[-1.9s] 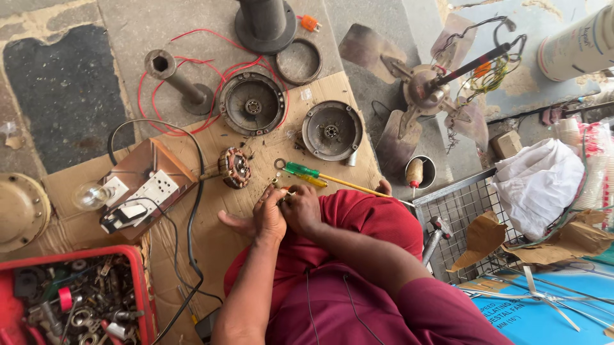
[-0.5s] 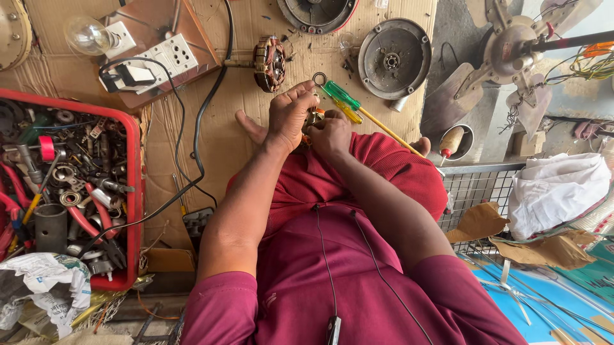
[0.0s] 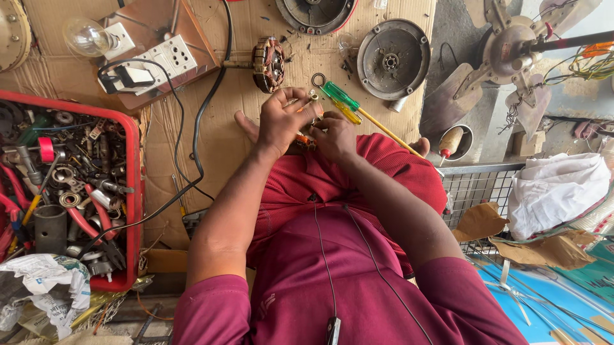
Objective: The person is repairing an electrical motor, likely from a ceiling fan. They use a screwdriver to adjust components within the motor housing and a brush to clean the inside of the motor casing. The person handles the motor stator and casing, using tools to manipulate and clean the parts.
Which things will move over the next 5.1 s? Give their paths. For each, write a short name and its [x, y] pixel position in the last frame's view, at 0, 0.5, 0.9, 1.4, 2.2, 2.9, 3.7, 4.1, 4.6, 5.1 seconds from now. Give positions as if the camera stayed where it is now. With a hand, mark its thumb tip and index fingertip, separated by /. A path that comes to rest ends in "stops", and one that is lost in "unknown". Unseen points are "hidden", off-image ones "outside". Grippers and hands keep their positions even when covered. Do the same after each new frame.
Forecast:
motor stator with orange windings and shaft: [308, 129] [306, 120] [311, 118] [305, 126] [304, 127] [304, 123] [300, 116] [297, 118] [298, 119] [294, 115]
left hand: [314, 106]/[304, 96] [314, 103]/[306, 100] [314, 90]/[313, 87] [298, 93]/[296, 92] [309, 100]/[305, 98] [303, 101]/[302, 96] [307, 110]/[303, 107] [307, 116]/[303, 115] [306, 108]/[307, 109] [292, 118]/[296, 122]
right hand: [311, 129]/[314, 125] [310, 122]/[312, 119] [316, 120]/[318, 115] [310, 124]/[311, 120] [310, 129]/[311, 124] [323, 97]/[320, 96] [315, 125]/[310, 124] [311, 132]/[312, 130] [327, 123]/[331, 118] [298, 104]/[292, 107]

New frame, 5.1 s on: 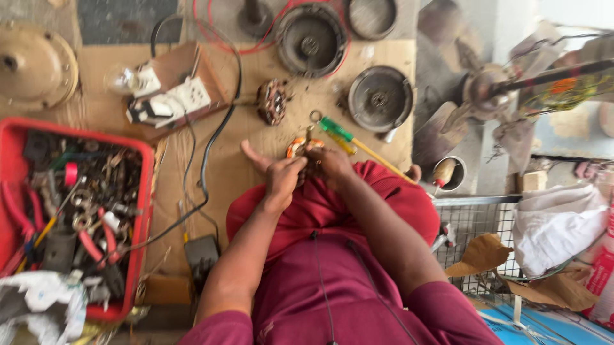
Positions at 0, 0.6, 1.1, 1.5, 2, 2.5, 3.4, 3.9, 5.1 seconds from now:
left hand: [304, 159]/[307, 163] [285, 140]/[288, 144] [276, 112]/[281, 118] [301, 119]/[301, 113] [316, 139]/[313, 126] [292, 130]/[293, 126] [323, 128]/[319, 125] [317, 131]/[314, 125] [305, 138]/[303, 131]
right hand: [309, 147]/[303, 150] [315, 138]/[311, 143] [352, 133]/[350, 135] [312, 143]/[311, 135] [322, 136]/[318, 130] [332, 124]/[331, 115] [322, 125]/[325, 124] [315, 122]/[324, 128] [329, 149]/[330, 141]

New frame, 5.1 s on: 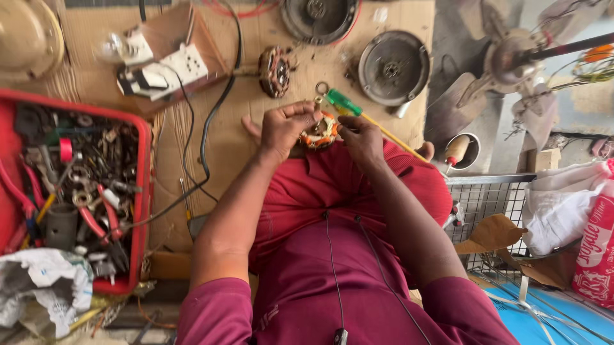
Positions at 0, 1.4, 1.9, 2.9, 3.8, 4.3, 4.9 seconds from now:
left hand: [315, 116]/[314, 109] [319, 124]/[318, 121] stops
right hand: [341, 128]/[341, 120] [335, 100]/[335, 96] [330, 125]/[330, 121] [338, 114]/[343, 112] [328, 117]/[330, 115] [330, 115]/[329, 116] [325, 114]/[322, 116]

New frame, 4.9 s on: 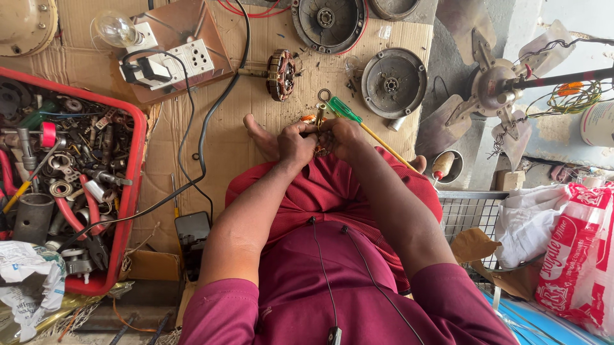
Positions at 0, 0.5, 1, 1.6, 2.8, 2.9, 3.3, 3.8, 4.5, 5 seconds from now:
motor stator with orange windings and shaft: [319, 135] [318, 135] [317, 134] [317, 136] [316, 134] [316, 134] [316, 133] [316, 133] [317, 134] [301, 137]
left hand: [315, 134]/[316, 128] [315, 135]/[316, 128] [315, 134]/[316, 127] [315, 137]/[315, 130] [313, 135]/[311, 130] [313, 135]/[312, 131] [314, 137]/[315, 131] [315, 136]/[315, 130] [316, 139]/[316, 132] [311, 112]/[309, 108]

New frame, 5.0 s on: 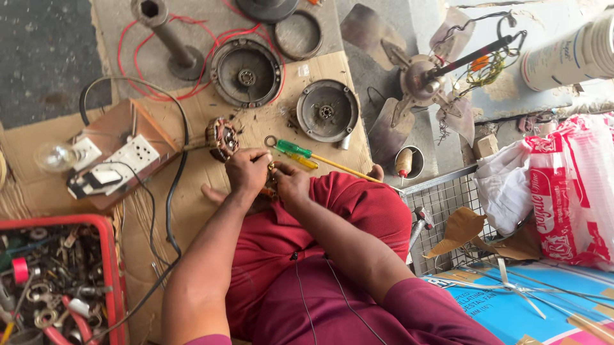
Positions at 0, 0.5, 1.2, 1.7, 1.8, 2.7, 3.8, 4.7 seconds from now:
motor stator with orange windings and shaft: [268, 179] [263, 183] [265, 185] [267, 183] [269, 183] [270, 184] [281, 176] [284, 174]
left hand: [267, 154]/[265, 151] [264, 158]/[261, 159] [270, 139]/[264, 140] [268, 154]/[267, 159] [269, 152]/[269, 158] [241, 105]/[244, 96] [285, 163]/[285, 159] [282, 168]/[272, 154]
right hand: [271, 165]/[270, 159] [264, 175]/[269, 172] [270, 174]/[269, 171] [271, 176]/[274, 172] [271, 177]/[274, 176] [273, 169]/[270, 166] [294, 154]/[300, 166] [293, 149]/[293, 144]

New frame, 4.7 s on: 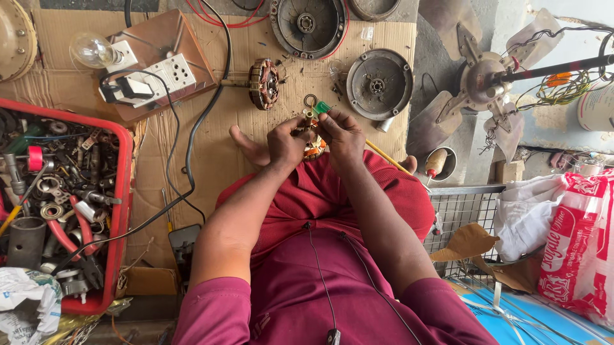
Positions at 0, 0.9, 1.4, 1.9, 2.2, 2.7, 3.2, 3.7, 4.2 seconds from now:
left hand: [310, 134]/[303, 116] [303, 137]/[303, 122] [305, 138]/[307, 125] [299, 125]/[300, 110] [313, 114]/[311, 105] stops
right hand: [327, 117]/[328, 112] [312, 134]/[313, 130] [314, 127]/[318, 124] [314, 133]/[314, 129] [313, 128]/[313, 126] [313, 128]/[313, 126] [312, 133]/[318, 130] [315, 125]/[309, 119] [313, 124]/[316, 121]

